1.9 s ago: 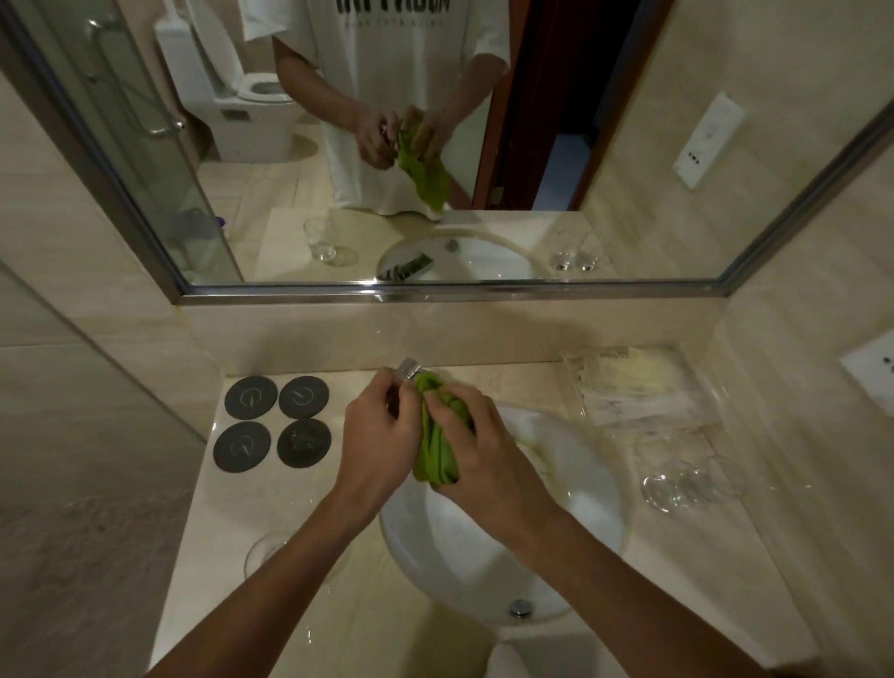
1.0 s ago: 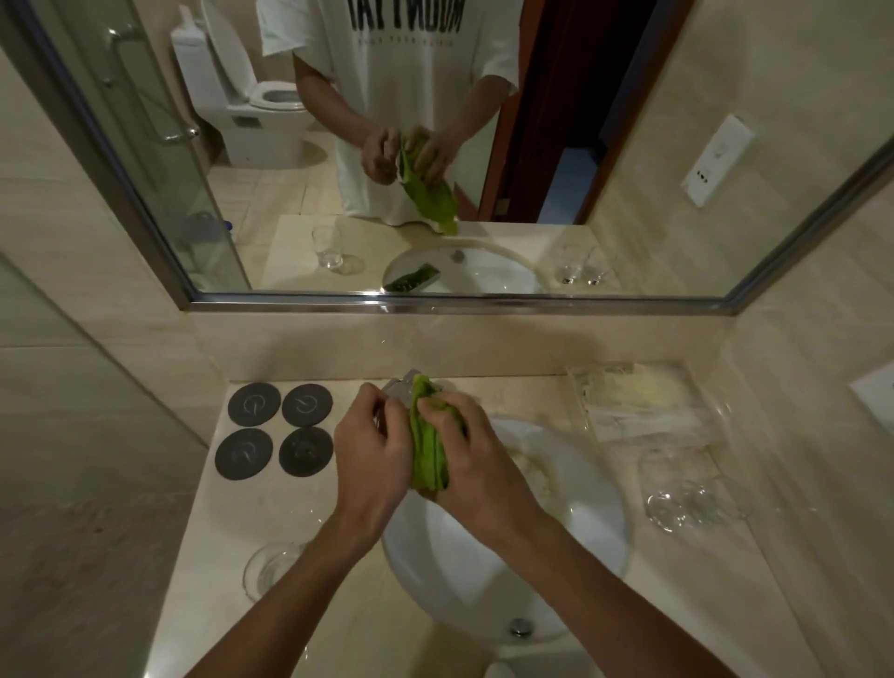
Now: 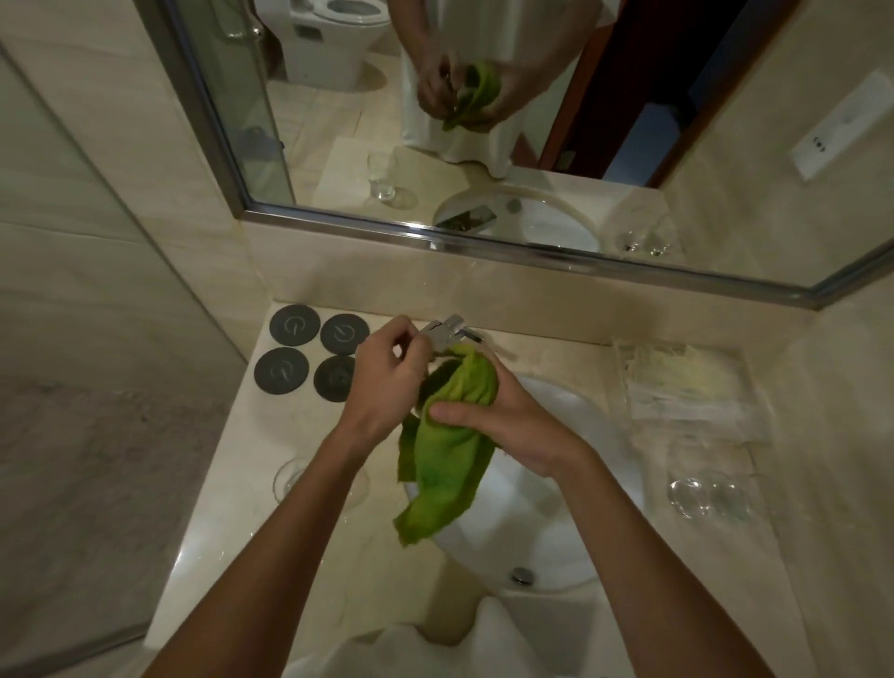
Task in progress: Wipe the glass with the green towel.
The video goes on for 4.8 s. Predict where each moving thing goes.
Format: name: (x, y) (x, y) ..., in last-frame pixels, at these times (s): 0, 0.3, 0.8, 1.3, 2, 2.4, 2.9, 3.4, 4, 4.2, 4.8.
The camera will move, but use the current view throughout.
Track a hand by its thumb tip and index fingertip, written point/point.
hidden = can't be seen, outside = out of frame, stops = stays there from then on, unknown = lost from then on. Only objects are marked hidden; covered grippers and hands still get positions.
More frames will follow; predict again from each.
green towel: (450, 440) (479, 430) (452, 376) (461, 412) (448, 440) (458, 430) (448, 446) (475, 397) (466, 447) (469, 448) (463, 435)
clear drinking glass: (436, 380) (420, 380) (428, 371) (440, 386) (452, 405) (451, 405) (454, 404) (464, 412) (460, 399) stops
left hand: (421, 336)/(419, 358) (386, 345)/(389, 361) (393, 340)/(408, 349) (416, 341)/(424, 363) (432, 349)/(440, 373) (424, 346)/(437, 370) (436, 342)/(443, 364) (440, 356)/(453, 388) (438, 352)/(451, 371) (453, 357)/(464, 372) (447, 343)/(453, 388)
right hand: (428, 413)/(440, 354) (468, 393)/(476, 378) (492, 365)/(461, 341) (462, 406)/(491, 366) (484, 403)/(463, 382) (486, 390)/(470, 380) (467, 383)/(441, 400) (462, 405)/(460, 357) (462, 378)/(447, 396) (457, 386)/(452, 388) (447, 394)/(454, 383)

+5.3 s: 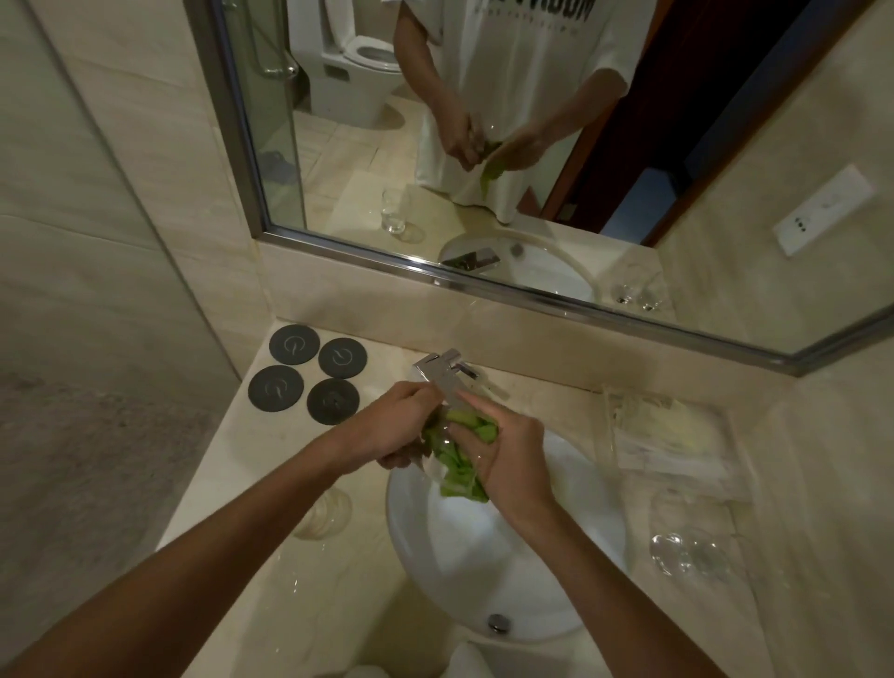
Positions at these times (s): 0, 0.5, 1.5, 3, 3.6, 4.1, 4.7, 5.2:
green towel: (461, 454) (463, 407) (509, 458) (688, 503) (703, 440) (640, 432) (585, 367) (584, 368)
clear drinking glass: (447, 443) (454, 440) (495, 406) (636, 450) (568, 421) (539, 370) (515, 350) (504, 345)
left hand: (435, 390)/(440, 423) (437, 383)/(442, 421) (498, 414)/(488, 398) (688, 511)/(701, 415) (632, 423)/(588, 383) (608, 355)/(568, 364) (584, 318)/(544, 331) (583, 323)/(543, 333)
right hand: (444, 427)/(448, 387) (455, 412)/(458, 387) (487, 410)/(491, 391) (653, 446)/(678, 467) (725, 395)/(697, 418) (599, 444)/(630, 402) (601, 328)/(587, 323) (586, 350)/(565, 323)

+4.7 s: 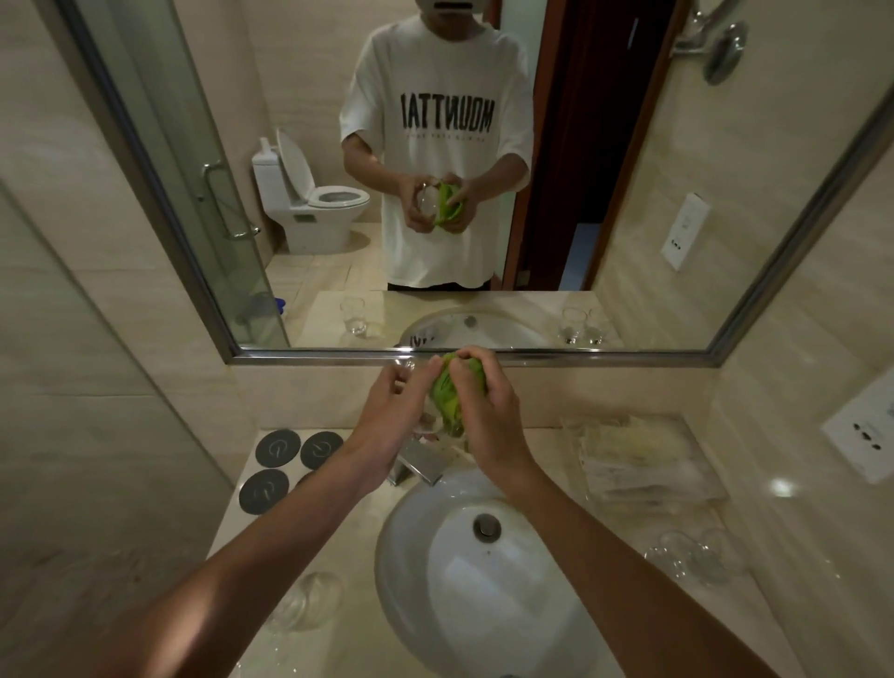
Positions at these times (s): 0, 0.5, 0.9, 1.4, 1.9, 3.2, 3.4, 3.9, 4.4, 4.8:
green towel: (453, 391) (444, 391) (471, 415) (650, 537) outside (723, 601) (591, 553) (396, 543) (398, 546) (479, 549)
clear drinking glass: (419, 396) (410, 394) (439, 413) (597, 502) (718, 608) (739, 622) stops
clear drinking glass: (286, 607) (286, 607) (286, 607) (286, 607) (286, 607) (286, 607) (286, 607) (286, 607) (283, 586) (409, 544)
left hand: (439, 356)/(430, 375) (440, 359)/(431, 376) (454, 366)/(481, 394) (628, 473)/(590, 477) (769, 662)/(746, 593) (613, 554)/(601, 535) (491, 535)/(482, 525) (322, 591)/(303, 537) (307, 610)/(289, 570) (398, 517)/(404, 536)
right hand: (452, 360)/(447, 359) (435, 376)/(427, 363) (451, 445)/(459, 386) (622, 543)/(649, 512) (844, 666)/(886, 672) (733, 556)/(754, 580) (592, 534)/(608, 536) (409, 508)/(424, 513) (412, 507)/(416, 539) (496, 496)/(511, 542)

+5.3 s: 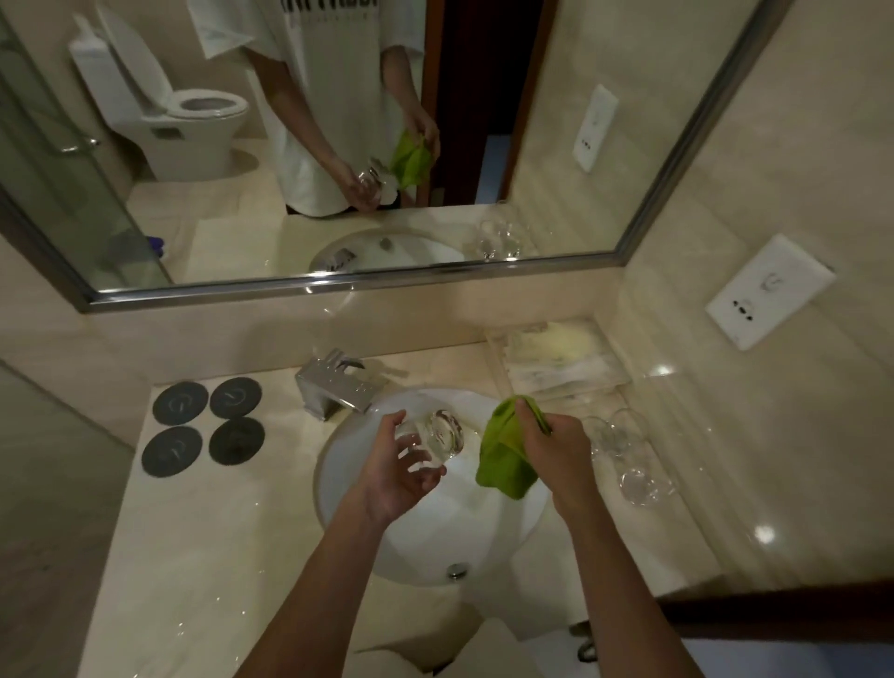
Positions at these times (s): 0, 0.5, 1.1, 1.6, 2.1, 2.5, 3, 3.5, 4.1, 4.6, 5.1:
green towel: (507, 447) (471, 417) (457, 424) (427, 401) (453, 422) (434, 394) (489, 365) (446, 377) (456, 391) (449, 387) (454, 374)
clear drinking glass: (433, 438) (433, 426) (421, 413) (400, 404) (414, 402) (414, 400) (427, 400) (422, 399) (425, 393) (419, 386) (418, 374)
left hand: (412, 412)/(433, 439) (405, 388)/(420, 415) (420, 364)/(426, 381) (394, 352)/(405, 370) (401, 352)/(408, 369) (401, 350)/(411, 368) (403, 351)/(404, 366) (399, 351)/(403, 367) (423, 343)/(427, 354) (414, 343)/(424, 355) (395, 335)/(418, 353)
right hand: (522, 399)/(529, 445) (470, 412)/(466, 402) (432, 404)/(449, 384) (406, 432)/(416, 369) (435, 366)/(429, 397) (420, 381)/(421, 383) (469, 336)/(492, 340) (458, 358)/(448, 387) (419, 427)/(440, 352) (411, 416)/(429, 353) (424, 388)/(465, 332)

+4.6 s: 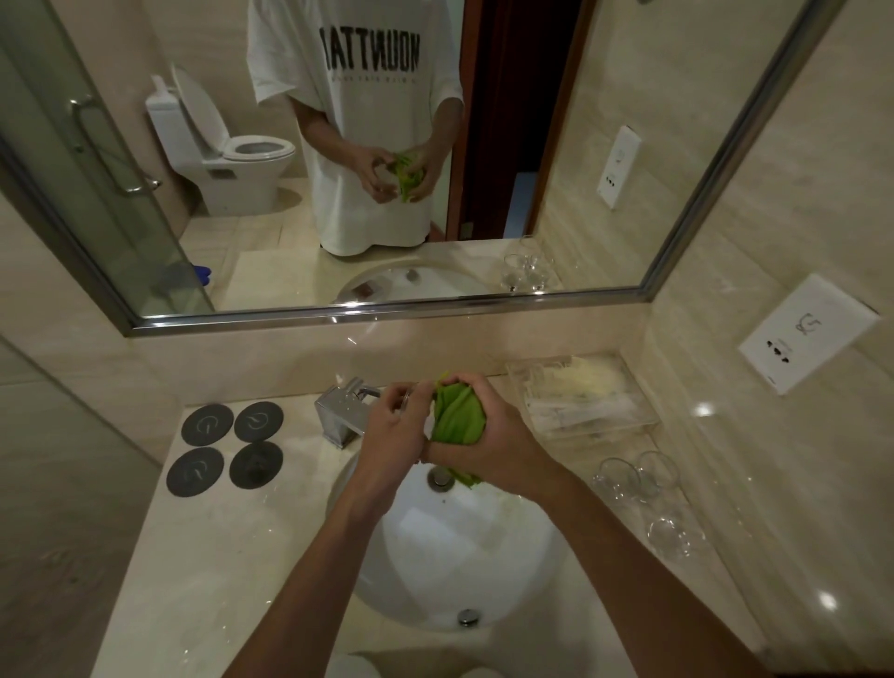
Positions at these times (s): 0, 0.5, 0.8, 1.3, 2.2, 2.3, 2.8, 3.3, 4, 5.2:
green towel: (457, 422) (462, 409) (446, 410) (449, 411) (473, 427) (480, 417) (495, 402) (492, 385) (455, 406) (506, 414)
clear drinking glass: (427, 419) (427, 408) (416, 410) (420, 411) (454, 414) (457, 409) (456, 377) (443, 380) (415, 400) (436, 428)
left hand: (424, 376)/(435, 388) (406, 368)/(429, 385) (405, 365)/(432, 379) (420, 372)/(432, 380) (444, 364)/(451, 369) (454, 367)/(457, 357) (441, 379)/(455, 380) (398, 353)/(447, 358) (416, 365)/(424, 389) (400, 389)/(414, 407)
right hand: (417, 450)/(439, 386) (429, 422)/(475, 366) (419, 448)/(437, 376) (414, 447)/(440, 372) (465, 388)/(438, 400) (469, 385)/(446, 392) (470, 394)/(479, 381) (445, 416)/(493, 338) (422, 446)/(435, 364) (521, 427)/(503, 408)

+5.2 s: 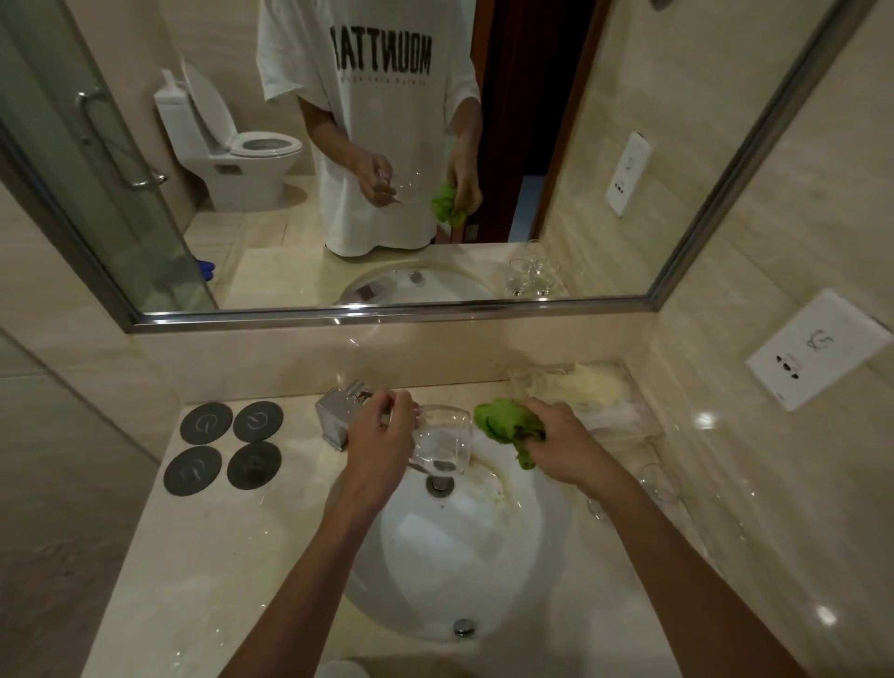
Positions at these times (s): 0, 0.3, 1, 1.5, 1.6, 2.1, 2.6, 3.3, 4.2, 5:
green towel: (508, 424) (510, 449) (495, 440) (481, 433) (474, 429) (461, 461) (442, 442) (455, 449) (503, 444) (469, 446)
clear drinking glass: (437, 438) (438, 450) (448, 453) (447, 446) (445, 445) (429, 442) (426, 437) (422, 430) (433, 427) (438, 427)
left hand: (402, 396)/(415, 415) (435, 405)/(427, 419) (438, 405)/(435, 421) (432, 396)/(429, 419) (427, 394)/(424, 418) (424, 391)/(427, 415) (412, 387)/(422, 410) (403, 383)/(428, 403) (394, 400)/(419, 410) (399, 379)/(427, 395)
right hand: (524, 438)/(506, 417) (496, 425)/(530, 440) (503, 397)/(517, 412) (492, 387)/(506, 415) (483, 387)/(502, 416) (432, 466)/(447, 403) (417, 476)/(423, 408) (416, 453)/(444, 408) (494, 387)/(490, 400) (460, 430)/(485, 396)

